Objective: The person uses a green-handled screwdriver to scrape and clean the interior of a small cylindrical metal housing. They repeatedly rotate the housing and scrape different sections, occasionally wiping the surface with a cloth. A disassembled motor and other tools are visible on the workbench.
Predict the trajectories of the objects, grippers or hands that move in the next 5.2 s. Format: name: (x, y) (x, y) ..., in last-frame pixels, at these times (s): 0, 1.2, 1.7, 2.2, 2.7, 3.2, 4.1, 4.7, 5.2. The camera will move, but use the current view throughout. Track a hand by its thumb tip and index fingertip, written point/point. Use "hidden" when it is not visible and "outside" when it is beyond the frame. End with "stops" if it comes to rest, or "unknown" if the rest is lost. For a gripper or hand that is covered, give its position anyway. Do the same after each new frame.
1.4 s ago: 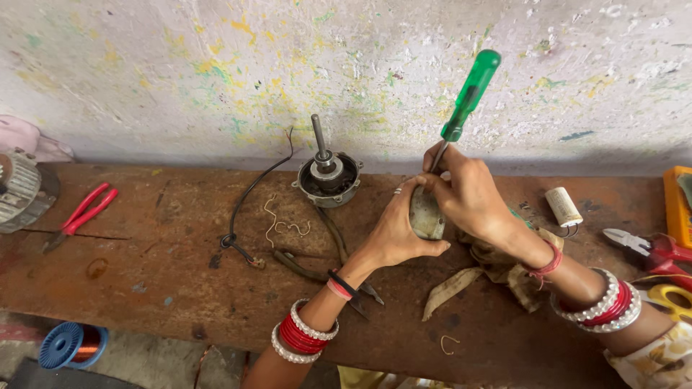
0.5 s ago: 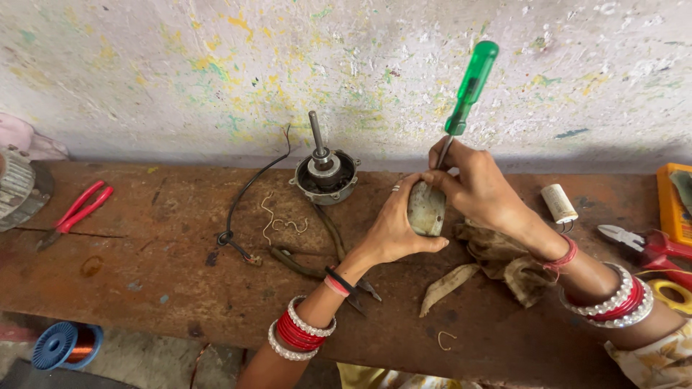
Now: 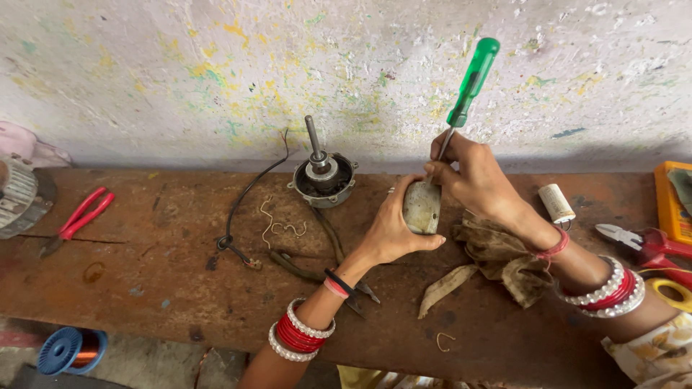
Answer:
green-handled screwdriver: (460, 113) (447, 123) (448, 124) (446, 129) (442, 130) (441, 129) (439, 137) (428, 144) (440, 133)
right hand: (432, 169)/(437, 163) (423, 180)/(429, 173) (424, 180)/(429, 171) (425, 181)/(428, 171) (420, 181)/(425, 173) (418, 178)/(421, 173) (418, 188)/(423, 176) (418, 194)/(416, 183) (422, 181)/(422, 181)

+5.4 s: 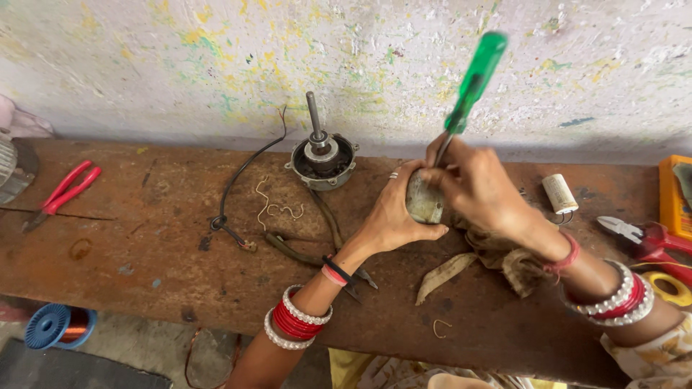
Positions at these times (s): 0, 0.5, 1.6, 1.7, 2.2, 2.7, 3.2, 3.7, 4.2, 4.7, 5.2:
green-handled screwdriver: (458, 117) (458, 117) (506, 91) (512, 86) (437, 156) (396, 229) (401, 220) stops
cylindrical metal housing: (425, 197) (424, 196) (429, 204) (431, 207) (427, 218) (424, 222) (402, 181) (412, 181) stops
dirty brown cloth: (500, 251) (500, 251) (500, 251) (500, 251) (500, 251) (500, 251) (500, 251) (498, 209) (436, 204) (454, 182) (452, 195)
left hand: (444, 232)/(426, 163) (443, 229)/(427, 166) (446, 222)/(424, 164) (445, 228)/(421, 163) (426, 246)/(412, 205) (425, 240)/(409, 218) (374, 156)/(373, 175) (406, 172)/(409, 180) (386, 164)/(400, 179) (391, 164)/(388, 185) (377, 149)/(378, 131)
right hand: (430, 171)/(434, 167) (432, 171)/(438, 161) (453, 139)/(463, 130) (457, 135)/(467, 126) (468, 174)/(456, 174) (443, 204)/(425, 198) (480, 217)/(488, 209) (486, 160)/(482, 157) (416, 185)/(404, 176) (458, 141)/(457, 130) (425, 170)/(435, 141)

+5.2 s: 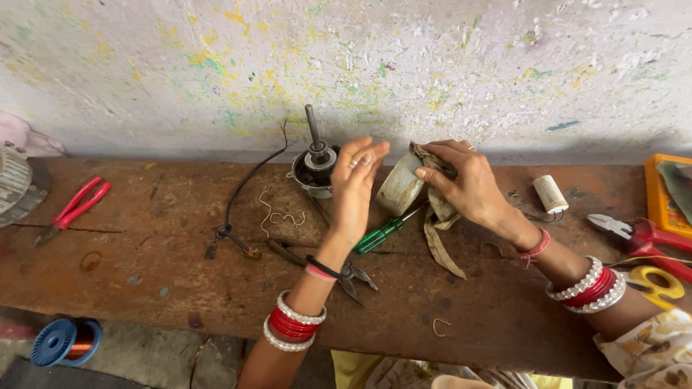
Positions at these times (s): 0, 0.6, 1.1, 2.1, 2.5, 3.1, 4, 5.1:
green-handled screwdriver: (397, 223) (397, 223) (397, 223) (397, 223) (395, 226) (435, 207) (463, 115) (455, 203)
dirty brown cloth: (439, 197) (438, 198) (424, 198) (488, 244) stops
left hand: (370, 156)/(371, 139) (382, 196)/(380, 152) (413, 203)/(402, 158) (405, 192)/(389, 171) (398, 194)/(386, 156) (409, 192)/(388, 170) (413, 197)/(395, 162) (414, 201)/(398, 163)
right hand: (416, 176)/(426, 148) (419, 173)/(429, 146) (419, 198)/(401, 179) (453, 167)/(458, 172) (428, 214)/(419, 208) (453, 198)/(444, 200) (440, 153)/(445, 146) (417, 186)/(426, 180)

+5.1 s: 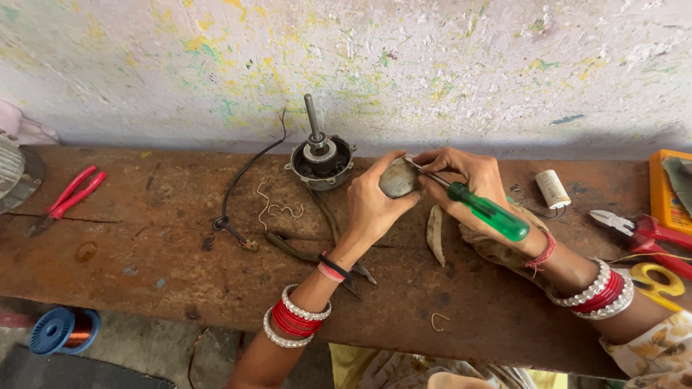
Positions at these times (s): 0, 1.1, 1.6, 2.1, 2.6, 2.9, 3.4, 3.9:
green-handled screwdriver: (463, 194) (495, 159) (476, 114) (491, 114) (461, 109) (472, 97) stops
cylindrical metal housing: (399, 178) (402, 178) (409, 181) (412, 180) (409, 181) (409, 176) (411, 179) (413, 181)
right hand: (423, 178)/(433, 171) (438, 160)/(431, 157) (449, 115)/(451, 142) (471, 107)/(442, 137) (410, 149)/(416, 152) (424, 133)/(424, 141) (420, 137)/(424, 143) (425, 132)/(430, 139)

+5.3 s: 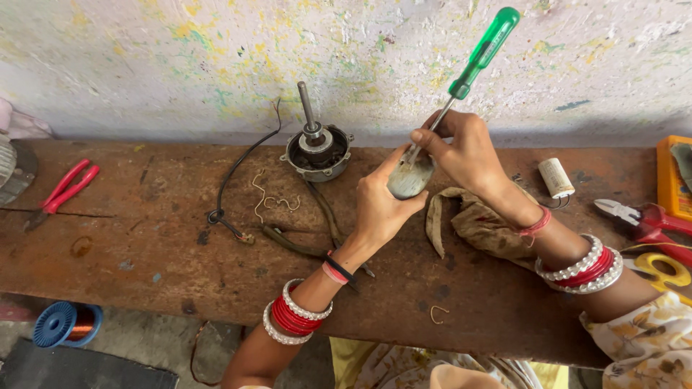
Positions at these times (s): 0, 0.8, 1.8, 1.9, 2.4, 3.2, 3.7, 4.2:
green-handled screwdriver: (462, 86) (455, 93) (453, 96) (449, 100) (446, 104) (444, 89) (438, 88) (435, 94)
right hand: (416, 135)/(424, 138) (411, 140)/(419, 142) (409, 146)/(416, 147) (405, 149)/(412, 148) (405, 149)/(415, 146) (403, 140)/(412, 138) (404, 139)/(413, 136) (401, 146)/(410, 142)

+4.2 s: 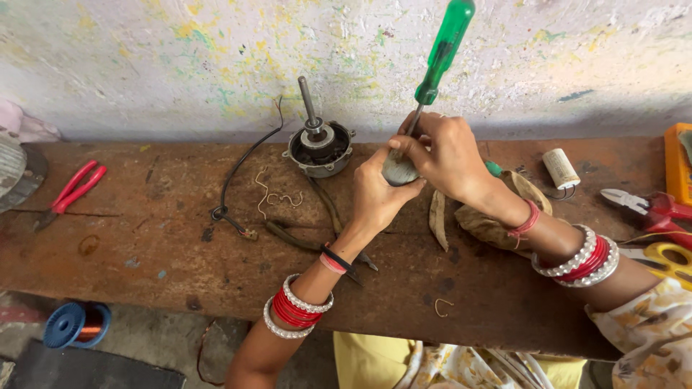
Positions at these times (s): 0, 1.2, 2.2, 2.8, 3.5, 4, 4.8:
green-handled screwdriver: (430, 86) (444, 81) (421, 103) (439, 83) (418, 106) (426, 105) (436, 95)
left hand: (424, 178)/(409, 149) (424, 179)/(402, 133) (421, 180)/(400, 130) (421, 182)/(400, 138) stops
right hand: (397, 139)/(406, 136) (400, 128)/(409, 128) (388, 147)/(399, 141) (398, 128)/(407, 129) (387, 149)/(398, 142) (392, 147)/(401, 141) (397, 138)/(405, 137)

